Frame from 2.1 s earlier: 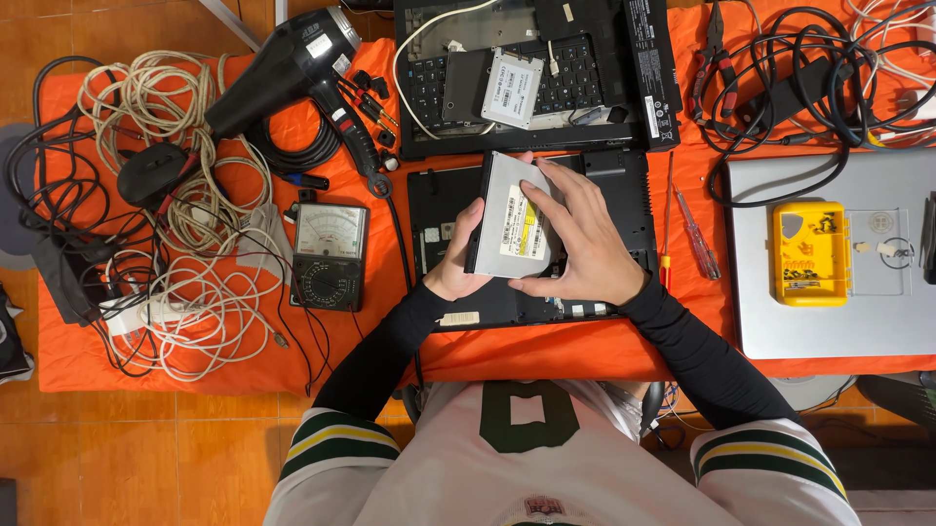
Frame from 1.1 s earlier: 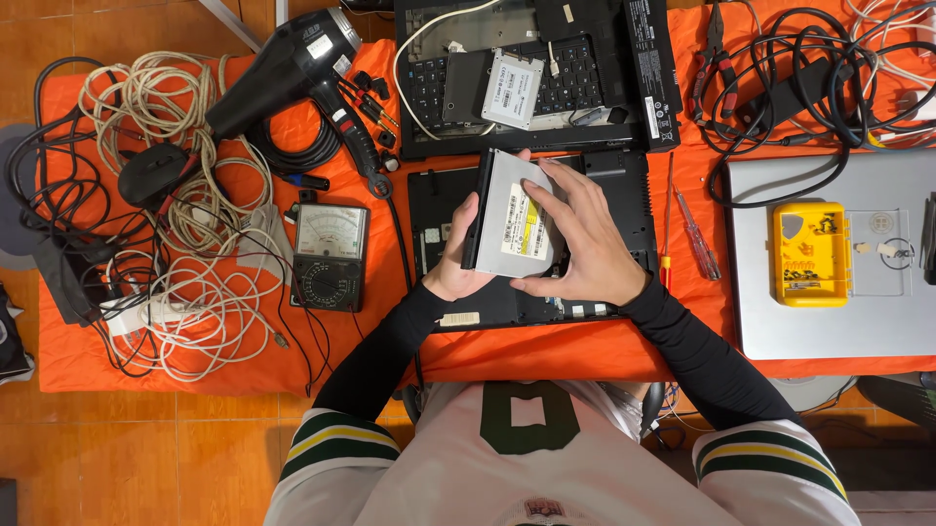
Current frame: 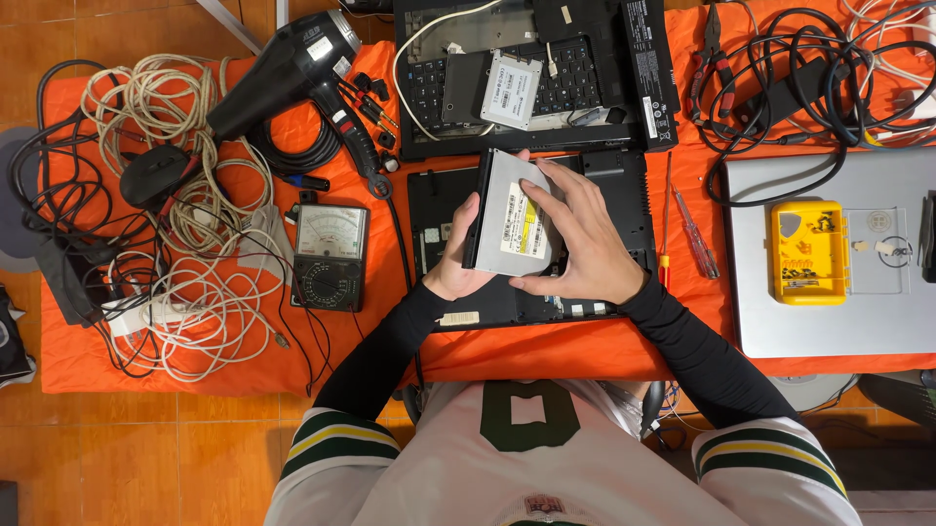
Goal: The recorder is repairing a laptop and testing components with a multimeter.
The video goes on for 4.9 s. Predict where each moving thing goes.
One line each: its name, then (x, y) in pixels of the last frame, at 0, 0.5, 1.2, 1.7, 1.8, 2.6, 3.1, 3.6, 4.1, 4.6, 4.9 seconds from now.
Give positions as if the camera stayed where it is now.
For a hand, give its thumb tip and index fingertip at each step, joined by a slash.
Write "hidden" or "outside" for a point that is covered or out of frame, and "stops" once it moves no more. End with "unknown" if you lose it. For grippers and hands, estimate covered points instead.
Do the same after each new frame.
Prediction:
left hand: (469, 195)/(518, 163) (470, 195)/(522, 165) (469, 195)/(521, 163) (464, 188)/(519, 160) (462, 190)/(519, 167) (473, 196)/(522, 166) (476, 200)/(522, 170) (476, 207)/(524, 179) (479, 211)/(526, 203) (476, 205)/(526, 178) (463, 227)/(530, 192)

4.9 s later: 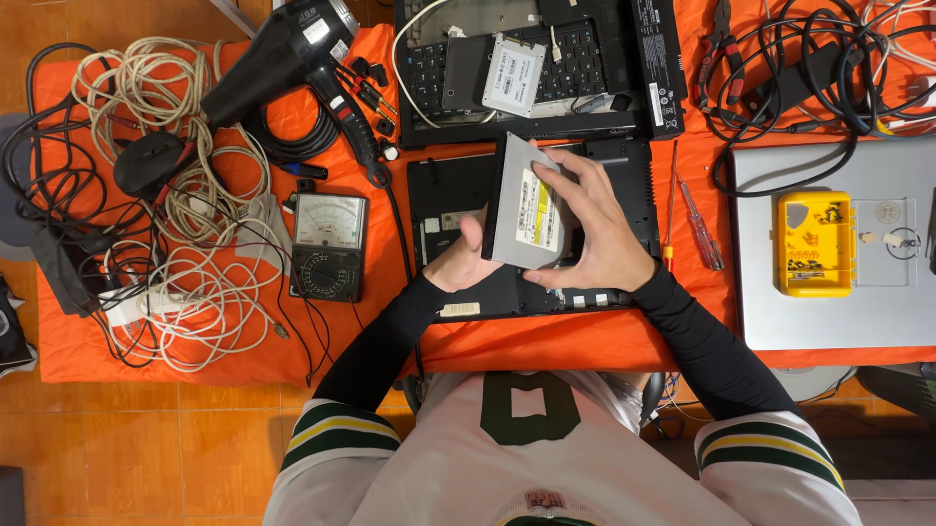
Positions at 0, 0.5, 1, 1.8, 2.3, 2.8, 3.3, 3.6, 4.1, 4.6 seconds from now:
left hand: (463, 218)/(531, 182) (527, 288)/(524, 181) (523, 287)/(516, 175) (457, 258)/(533, 195) (473, 207)/(529, 198) (478, 202)/(526, 186) (479, 202)/(528, 180) (479, 203)/(528, 183) (483, 217)/(522, 187) (487, 221)/(518, 183)

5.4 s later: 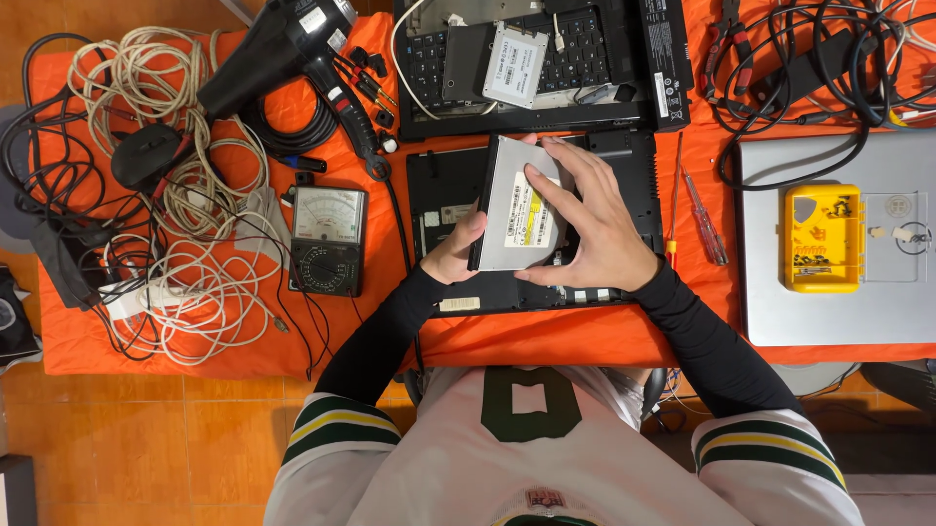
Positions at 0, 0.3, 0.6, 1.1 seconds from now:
silver laptop optical drive: (521, 205) (506, 189) (490, 179) (484, 168)
left hand: (477, 214)/(522, 179) (442, 170)/(511, 139) (415, 153)/(501, 132) (407, 140)/(510, 138)
right hand: (520, 276)/(526, 169) (521, 270)/(532, 159) (523, 237)/(532, 169) (534, 204)/(537, 177)

